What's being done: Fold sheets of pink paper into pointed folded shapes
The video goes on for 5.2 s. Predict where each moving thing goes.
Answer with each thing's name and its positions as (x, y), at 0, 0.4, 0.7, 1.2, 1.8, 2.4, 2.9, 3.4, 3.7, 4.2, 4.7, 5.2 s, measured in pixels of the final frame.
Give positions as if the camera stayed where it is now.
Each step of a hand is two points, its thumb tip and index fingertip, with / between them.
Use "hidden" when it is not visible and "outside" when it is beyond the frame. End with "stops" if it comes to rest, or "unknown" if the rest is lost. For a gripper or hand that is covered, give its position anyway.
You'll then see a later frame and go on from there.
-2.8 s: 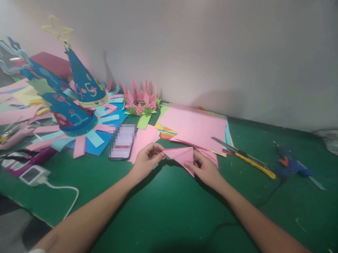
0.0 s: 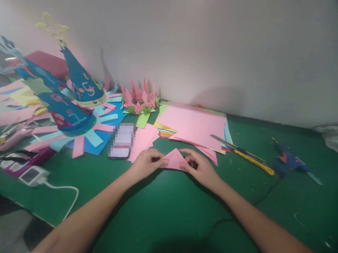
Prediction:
left hand: (168, 162)/(166, 164) (167, 162)/(170, 163) (168, 164)/(172, 170) (162, 165)/(169, 171) (170, 165)/(172, 158) (167, 158)/(169, 152) (169, 159)/(171, 162) (167, 162)/(170, 163) (166, 161)/(170, 163) (168, 163)/(169, 166) (170, 166)/(169, 170) (170, 166)/(171, 167)
right hand: (182, 163)/(179, 154) (183, 160)/(182, 160) (183, 168)/(172, 168) (186, 167)/(178, 171) (182, 162)/(176, 154) (182, 162)/(176, 151) (181, 162)/(178, 163) (180, 163)/(177, 164) (180, 163)/(178, 165) (180, 165)/(177, 167) (181, 168)/(176, 168) (182, 169)/(177, 170)

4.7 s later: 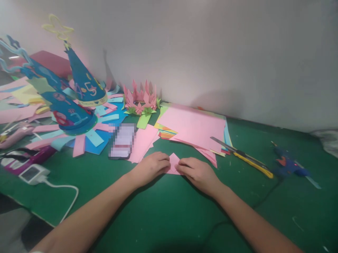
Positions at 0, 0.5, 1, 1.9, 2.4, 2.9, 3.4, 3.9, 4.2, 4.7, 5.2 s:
small folded pink paper triangle: (173, 165) (174, 165) (174, 166) (174, 163) (176, 166) (170, 167) (171, 164) (178, 164) (184, 165) hidden hidden
left hand: (170, 167)/(169, 171) (170, 167)/(171, 168) (170, 167)/(171, 167) (169, 174)/(176, 174) (165, 176)/(174, 174) (161, 169)/(164, 170) (160, 169)/(162, 166) (161, 159)/(165, 161) (167, 158)/(172, 160) (215, 164)/(224, 167) (218, 154)/(222, 158)
right hand: (181, 169)/(176, 169) (182, 170)/(176, 171) (182, 170)/(178, 172) (182, 171)/(174, 168) (190, 166)/(185, 171) (177, 175)/(171, 170) (177, 171)/(173, 165) (181, 174)/(175, 167) (193, 176)/(180, 168) (191, 177)/(183, 172) (192, 169)/(198, 159)

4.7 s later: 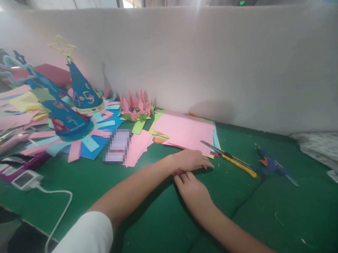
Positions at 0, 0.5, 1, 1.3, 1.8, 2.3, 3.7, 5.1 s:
creased pink paper sheet: hidden hidden hidden hidden (188, 141) (186, 142) (174, 168) (191, 184)
left hand: (204, 166)/(212, 168) (206, 156)/(209, 159) (203, 161)/(211, 165) (194, 155)/(209, 158) (176, 146)/(179, 141) (176, 152)/(175, 146) (157, 169)/(166, 165) (151, 152)/(151, 142)
right hand: (182, 178)/(175, 174) (184, 171)/(190, 161) (185, 170)/(188, 163) (184, 174)/(175, 167) (180, 176)/(171, 174) (181, 174)/(173, 173) (187, 174)/(181, 162) (197, 173)/(196, 174)

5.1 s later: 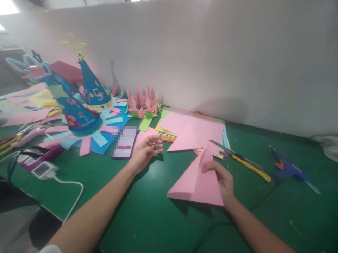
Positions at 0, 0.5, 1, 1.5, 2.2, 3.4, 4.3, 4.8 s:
creased pink paper sheet: (199, 184) (169, 186) (172, 179) (172, 179) (183, 171) (183, 170) (179, 178) (175, 176)
left hand: (158, 150)/(159, 139) (172, 164)/(176, 153) (168, 173)/(176, 165) (178, 167)/(171, 174) (180, 164)/(171, 156) (178, 163)/(169, 160) (170, 169)/(177, 161) (168, 167)/(174, 163)
right hand: (205, 173)/(204, 174) (187, 179)/(188, 180) (189, 171)/(188, 174) (188, 169)/(192, 165) (185, 166)/(181, 164) (186, 166)/(182, 161) (182, 172)/(175, 162) (179, 175)/(173, 161)

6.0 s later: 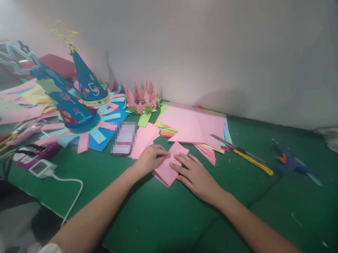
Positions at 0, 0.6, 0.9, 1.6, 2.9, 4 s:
left hand: (167, 155)/(173, 157) (163, 159)/(170, 156) (162, 161)/(170, 159) (161, 163)/(171, 157) (165, 182)/(173, 160) (168, 159)/(173, 160)

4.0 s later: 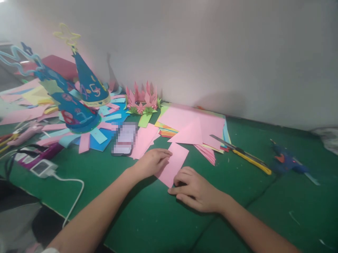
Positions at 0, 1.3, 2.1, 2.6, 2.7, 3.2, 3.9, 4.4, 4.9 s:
creased pink paper sheet: (173, 164) (170, 182) (174, 185) (174, 169) (176, 170) (176, 175) (178, 182) stops
left hand: (169, 159)/(174, 160) (173, 160)/(174, 154) (172, 160)/(178, 155) (174, 159)/(176, 151) (175, 161)/(178, 153) (177, 163)/(178, 158) (178, 171)/(180, 166) (181, 171)/(178, 168) (180, 171)/(177, 170)
right hand: (177, 196)/(170, 194) (176, 194)/(170, 176) (187, 173)/(175, 174) (183, 171)/(183, 175) (183, 168)/(184, 173) (182, 170)/(185, 172) (184, 170)/(187, 173) (183, 171)/(183, 172) (183, 171)/(183, 172)

